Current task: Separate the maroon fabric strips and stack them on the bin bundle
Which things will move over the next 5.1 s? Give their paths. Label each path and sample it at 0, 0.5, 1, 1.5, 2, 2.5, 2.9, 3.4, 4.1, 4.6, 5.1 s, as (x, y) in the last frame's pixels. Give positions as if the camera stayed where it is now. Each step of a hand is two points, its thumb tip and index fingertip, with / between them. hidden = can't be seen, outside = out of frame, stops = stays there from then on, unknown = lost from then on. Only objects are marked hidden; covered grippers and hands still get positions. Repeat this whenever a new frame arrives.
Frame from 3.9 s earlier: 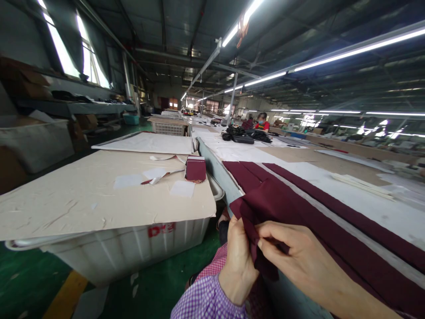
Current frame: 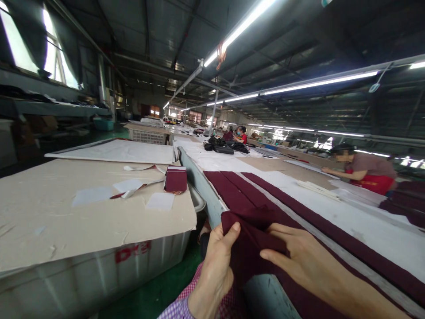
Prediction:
maroon fabric piece: (252, 246) (264, 240) (273, 249) (273, 247) (271, 252) (267, 248) (260, 247) (262, 250) (259, 244) (263, 249) (266, 242)
left hand: (246, 221)/(243, 222) (253, 222)/(246, 221) (267, 240)/(262, 226) (227, 212)/(243, 210) (233, 216)/(253, 217) (257, 238)/(255, 224) (246, 228)/(243, 221) (248, 231)/(250, 224) (234, 218)/(241, 213) (225, 213)/(241, 210) (255, 249)/(256, 223)
right hand: (262, 246)/(259, 249) (265, 242)/(262, 237) (268, 242)/(270, 245) (284, 241)/(287, 251) (261, 227)/(277, 246) (259, 230)/(270, 246) (272, 220)/(276, 205) (275, 227)/(274, 217) (264, 240)/(263, 240) (271, 247)/(285, 254) (270, 238)/(278, 245)

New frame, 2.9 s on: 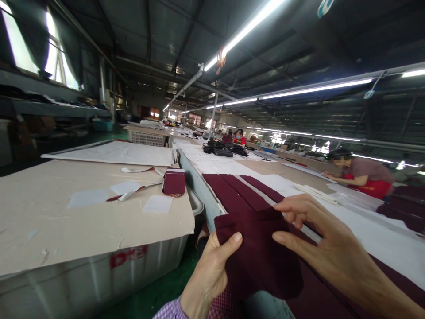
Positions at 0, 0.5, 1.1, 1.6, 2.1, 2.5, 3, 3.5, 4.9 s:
maroon fabric piece: (259, 253) (262, 257) (258, 250) (263, 255) (265, 248) (261, 249) (262, 259) (258, 256) (259, 263)
left hand: (245, 233)/(241, 226) (247, 236)/(249, 229) (233, 222)/(239, 218) (224, 217)/(240, 214) (255, 256)/(255, 228) (244, 235)/(244, 224) (248, 240)/(250, 233) (247, 237)/(247, 230) (249, 244)/(247, 243)
right hand: (272, 225)/(275, 210) (274, 232)/(273, 222) (264, 246)/(262, 245) (270, 253)/(284, 260) (269, 243)/(278, 250) (282, 217)/(274, 213) (276, 231)/(292, 252) (271, 230)/(286, 243) unknown

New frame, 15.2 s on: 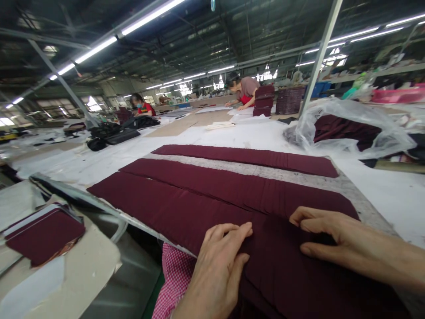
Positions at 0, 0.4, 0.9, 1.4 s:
left hand: (241, 251)/(252, 224) (241, 253)/(258, 235) (240, 252)/(249, 222) (234, 239)/(242, 217)
right hand: (298, 243)/(309, 247) (319, 233)/(319, 238) unknown

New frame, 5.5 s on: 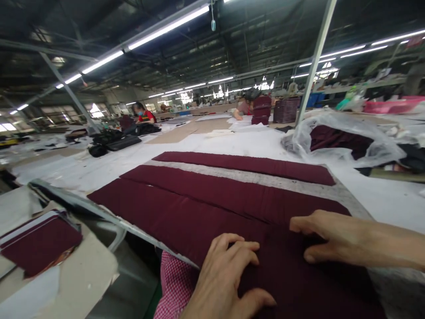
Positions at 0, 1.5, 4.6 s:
maroon fabric piece: (309, 275) (320, 290) (327, 298)
left hand: (265, 296)/(258, 271) (246, 265)/(260, 251) (249, 275)/(288, 271)
right hand: (305, 249)/(298, 241) (300, 247)/(274, 224) (343, 267)/(298, 232)

